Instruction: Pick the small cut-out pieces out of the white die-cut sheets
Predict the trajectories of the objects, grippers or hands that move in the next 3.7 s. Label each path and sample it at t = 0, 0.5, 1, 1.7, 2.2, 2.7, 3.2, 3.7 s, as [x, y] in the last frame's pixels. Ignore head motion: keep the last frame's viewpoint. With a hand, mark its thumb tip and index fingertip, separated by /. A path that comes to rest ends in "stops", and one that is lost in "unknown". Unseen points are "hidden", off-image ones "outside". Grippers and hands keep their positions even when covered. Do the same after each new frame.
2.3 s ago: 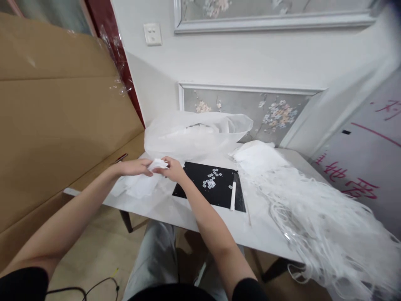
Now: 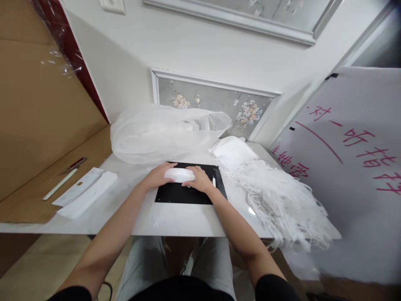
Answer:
left hand: [174, 178]/[177, 163] [175, 181]/[178, 166] [172, 181]/[175, 175] [170, 179]/[167, 177] [175, 182]/[176, 172] unknown
right hand: [184, 183]/[187, 167] [185, 182]/[187, 165] [182, 184]/[187, 170] [183, 182]/[191, 175] [182, 182]/[187, 171] [182, 180]/[186, 173] [184, 179]/[190, 175] [198, 159]/[193, 162]

